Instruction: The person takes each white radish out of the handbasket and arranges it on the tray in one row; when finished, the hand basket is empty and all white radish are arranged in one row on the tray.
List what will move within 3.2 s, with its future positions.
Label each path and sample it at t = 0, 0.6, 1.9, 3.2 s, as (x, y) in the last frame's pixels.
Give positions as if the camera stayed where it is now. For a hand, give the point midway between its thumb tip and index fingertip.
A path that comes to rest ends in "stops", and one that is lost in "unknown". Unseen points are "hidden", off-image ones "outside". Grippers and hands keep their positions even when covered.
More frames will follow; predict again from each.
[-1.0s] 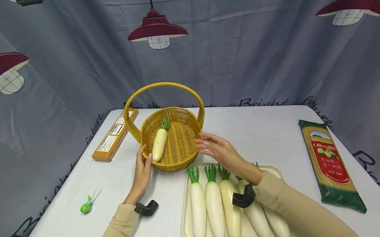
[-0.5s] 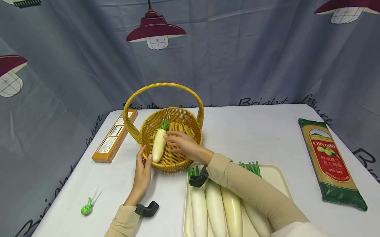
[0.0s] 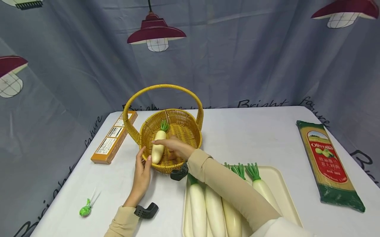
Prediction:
white radish with green top: (159, 145) (159, 144) (160, 145) (268, 179)
right hand: (165, 141) (162, 145) (162, 139) (271, 170)

